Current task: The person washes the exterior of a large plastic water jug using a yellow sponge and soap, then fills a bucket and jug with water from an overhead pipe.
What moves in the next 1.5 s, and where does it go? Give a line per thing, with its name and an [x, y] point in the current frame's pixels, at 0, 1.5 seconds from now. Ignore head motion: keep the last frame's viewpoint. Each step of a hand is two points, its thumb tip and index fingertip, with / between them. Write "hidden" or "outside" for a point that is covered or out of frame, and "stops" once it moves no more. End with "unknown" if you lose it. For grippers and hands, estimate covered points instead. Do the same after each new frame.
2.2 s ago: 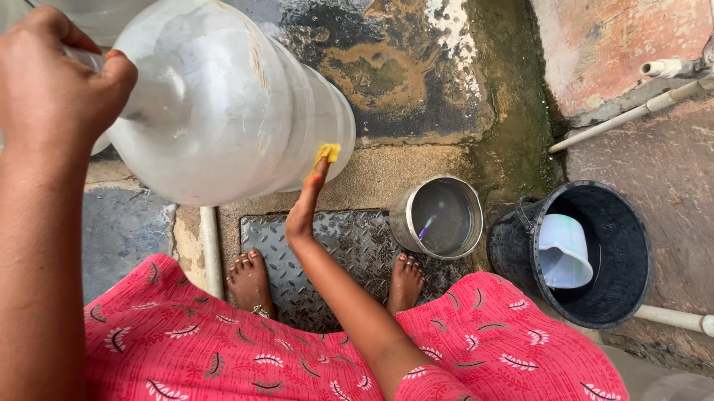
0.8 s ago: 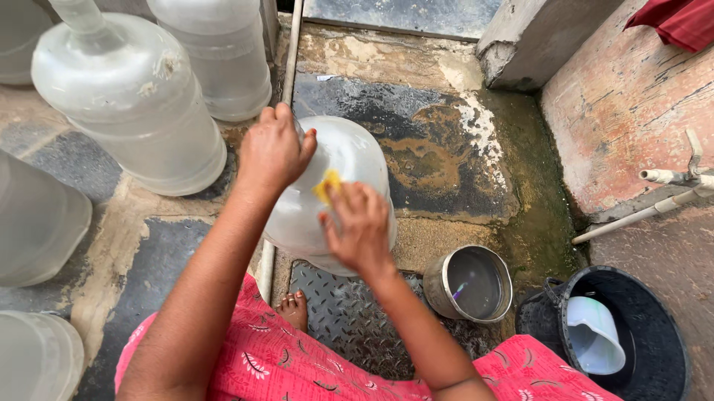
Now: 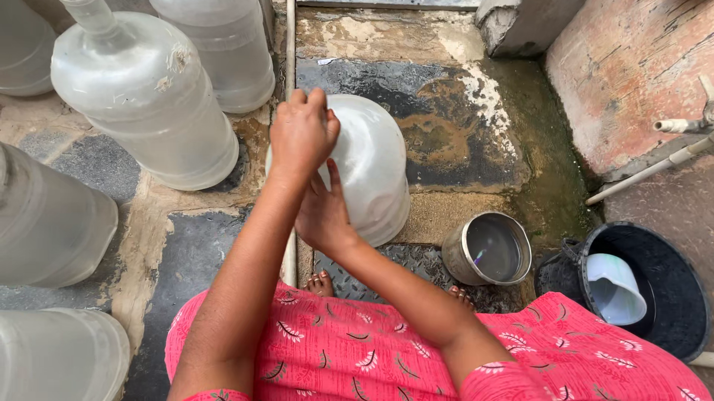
large clear plastic water jug: [346, 169] [336, 152]
left hand: [328, 112]/[318, 108] [275, 122]/[268, 116]
right hand: [288, 208]/[289, 169] [427, 180]/[414, 172]

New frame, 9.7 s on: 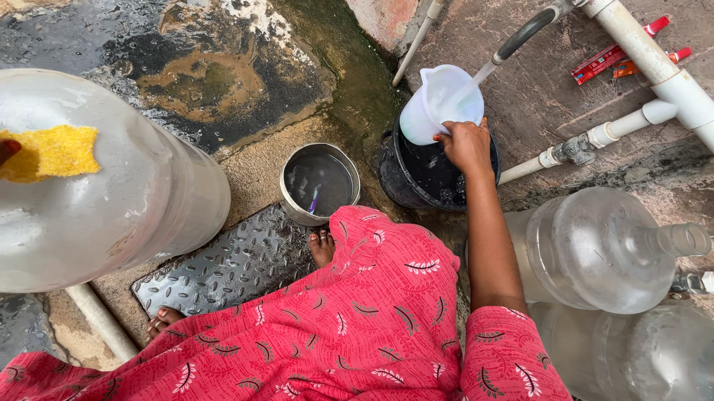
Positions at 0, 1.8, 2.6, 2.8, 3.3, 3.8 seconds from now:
large clear plastic water jug: hidden [81, 185] [24, 214] [39, 208] [68, 198] [92, 174]
yellow sponge: hidden [54, 164] [87, 146] [53, 150] [26, 119] [90, 201]
translucent white plastic mug: [442, 105] [364, 122] stops
right hand: [436, 136]/[441, 128] [289, 139]/[288, 100] [103, 206]/[106, 139] [113, 208]/[93, 151] [55, 145]/[46, 114] [87, 264]/[80, 204]

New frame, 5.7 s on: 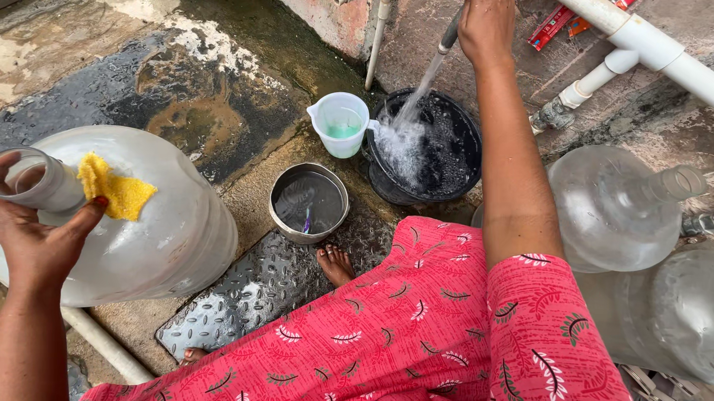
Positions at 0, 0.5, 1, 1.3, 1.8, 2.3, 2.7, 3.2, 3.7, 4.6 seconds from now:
large clear plastic water jug: [125, 217] [119, 210] [116, 208] [93, 228] [98, 239] [80, 245] [71, 269] [116, 256] [98, 267] [99, 260]
yellow sponge: [115, 189] [127, 184] [140, 183] [114, 173] [110, 257] [149, 187] [154, 195] hidden hidden hidden
left hand: [104, 202]/[27, 161] [116, 197]/[32, 155] [125, 194]/[47, 153] [102, 183]/[27, 138] [106, 196]/[39, 169] outside outside outside [174, 196]/[149, 186] [171, 190]/[149, 181]

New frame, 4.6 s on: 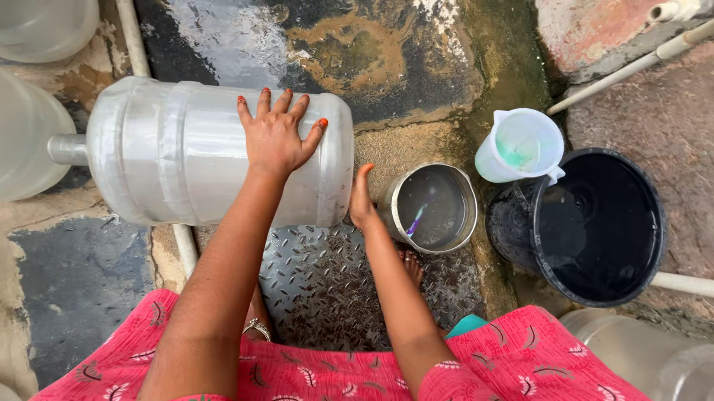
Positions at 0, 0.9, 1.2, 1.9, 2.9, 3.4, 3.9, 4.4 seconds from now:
large clear plastic water jug: [218, 154] [226, 158] [224, 161] [253, 189] [263, 181] [269, 180] [267, 187] [270, 168]
yellow sponge: hidden [342, 102] [320, 132] [346, 119] [343, 163] [220, 195] [180, 138] [232, 140]
left hand: [323, 124]/[305, 96] [310, 120]/[314, 109] [302, 104]/[305, 91] [163, 168]/[140, 138] [162, 159]/[160, 137] [165, 157]/[165, 136] [146, 160]/[155, 137] [152, 176]/[136, 159]
right hand: [381, 169]/[337, 165] [344, 122]/[337, 105] [305, 155]/[305, 138] [301, 137]/[332, 105] [312, 192]/[342, 154] [209, 250]/[207, 202] [165, 170]/[164, 135] [367, 155]/[386, 148]

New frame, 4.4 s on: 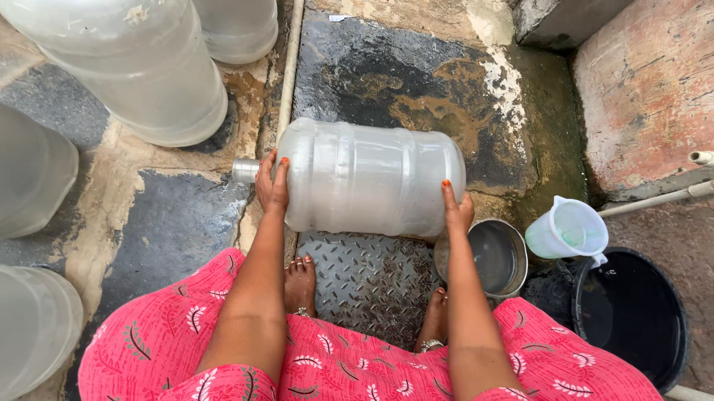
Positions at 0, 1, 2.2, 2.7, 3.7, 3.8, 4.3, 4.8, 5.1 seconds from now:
large clear plastic water jug: [368, 178] [365, 195] [363, 197] [369, 198] [360, 186] [362, 182] [371, 197] [367, 184] [359, 184]
yellow sponge: [358, 147] [427, 168] [458, 181] [355, 168] [463, 211] [463, 205] [426, 175] [448, 174] [439, 154]
left hand: [286, 160]/[273, 148] [310, 149]/[309, 135] [315, 165]/[301, 144] [314, 152]/[309, 140] [263, 156]/[268, 159] [282, 168]/[270, 153] [324, 155]/[299, 138] [274, 177]/[270, 179] [308, 167]/[270, 155]
right hand: [446, 184]/[453, 188] [402, 183]/[431, 163] [439, 171]/[461, 179] [333, 207]/[359, 170] [445, 201]/[460, 199] [444, 191]/[457, 197] [393, 197]/[428, 178] [432, 194]/[442, 172] [430, 168]/[436, 151]

